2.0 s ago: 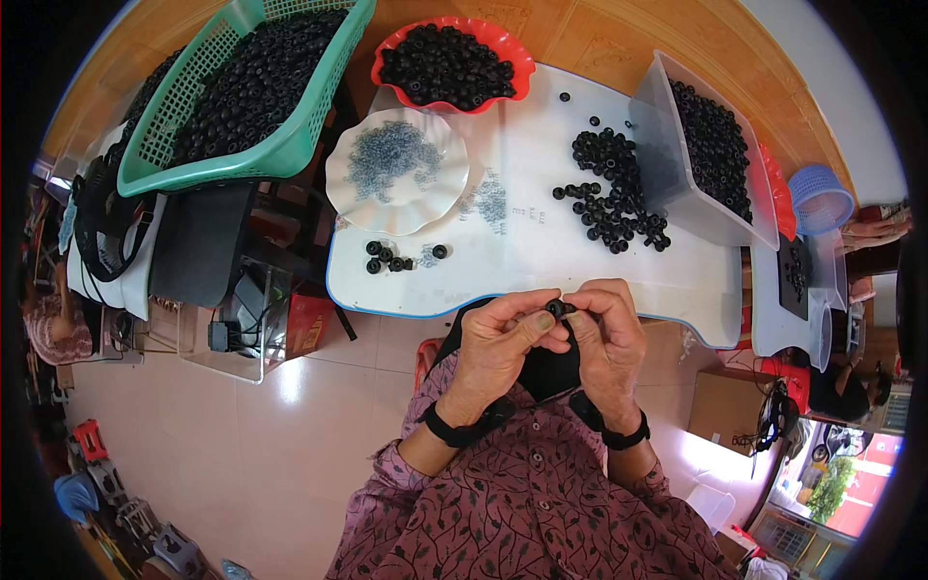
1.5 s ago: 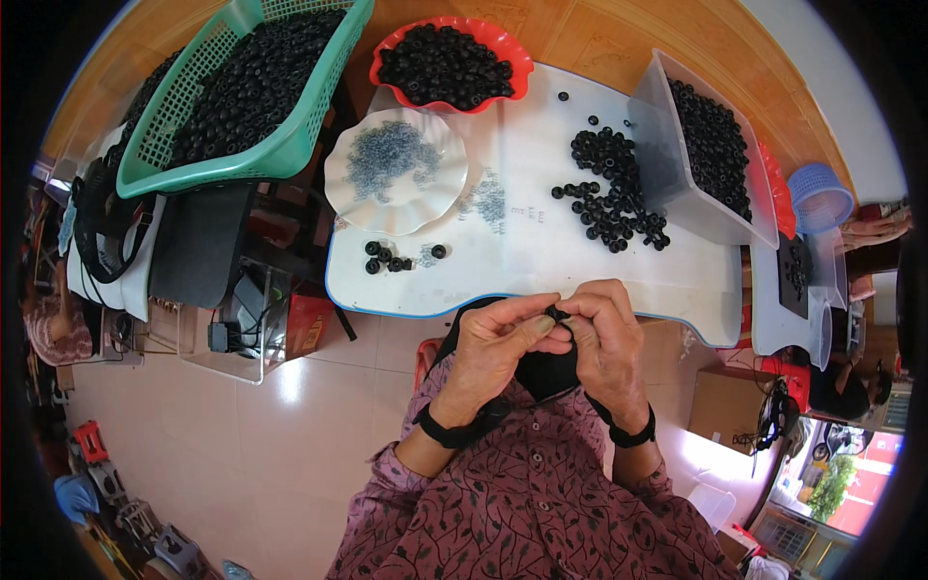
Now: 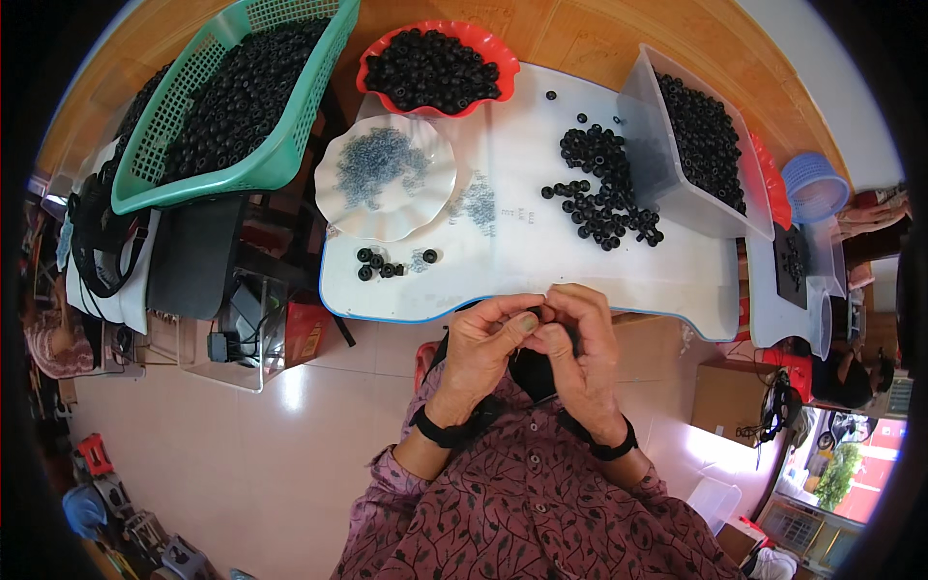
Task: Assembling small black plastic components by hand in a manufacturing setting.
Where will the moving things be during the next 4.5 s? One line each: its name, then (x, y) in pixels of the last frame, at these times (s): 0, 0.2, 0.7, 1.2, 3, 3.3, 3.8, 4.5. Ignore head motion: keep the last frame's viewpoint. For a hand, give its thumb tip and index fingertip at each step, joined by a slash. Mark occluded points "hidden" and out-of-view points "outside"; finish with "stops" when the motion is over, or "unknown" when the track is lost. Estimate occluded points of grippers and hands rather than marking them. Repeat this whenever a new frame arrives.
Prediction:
left hand: (530, 318)/(539, 298) (527, 319)/(537, 302) (511, 309)/(532, 288) (509, 308)/(526, 292) (514, 291)/(519, 278) (526, 287)/(533, 279) (548, 282)/(553, 284) (555, 261)/(554, 243)
right hand: (553, 324)/(557, 296) (524, 333)/(540, 290) (505, 347)/(543, 275) (532, 321)/(529, 300) (542, 244)/(545, 239) (546, 285)/(548, 281) (579, 279)/(579, 272) (590, 252)/(591, 248)

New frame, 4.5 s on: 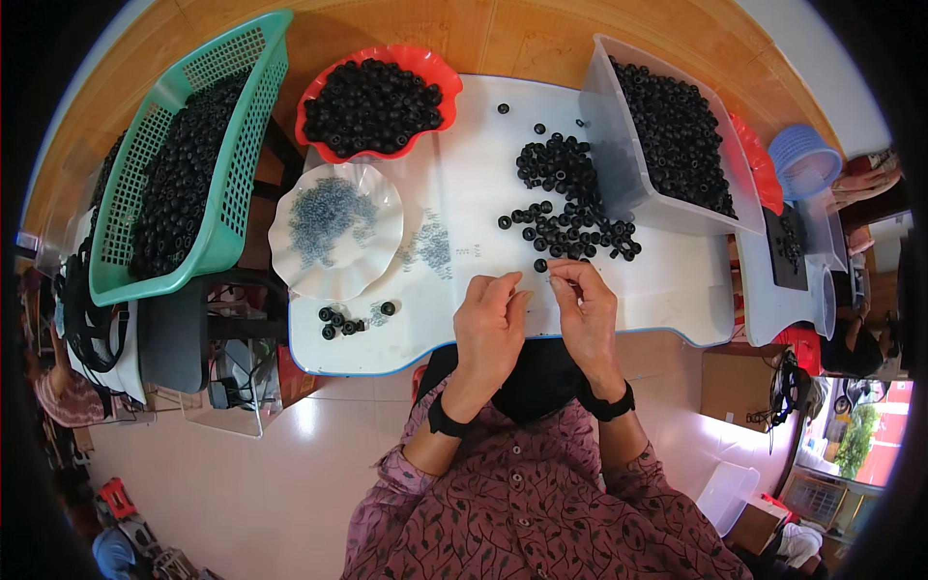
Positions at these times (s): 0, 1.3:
round black plastic housing: (541, 265) (519, 313)
left hand: (521, 294)/(517, 275) (514, 323)/(519, 291)

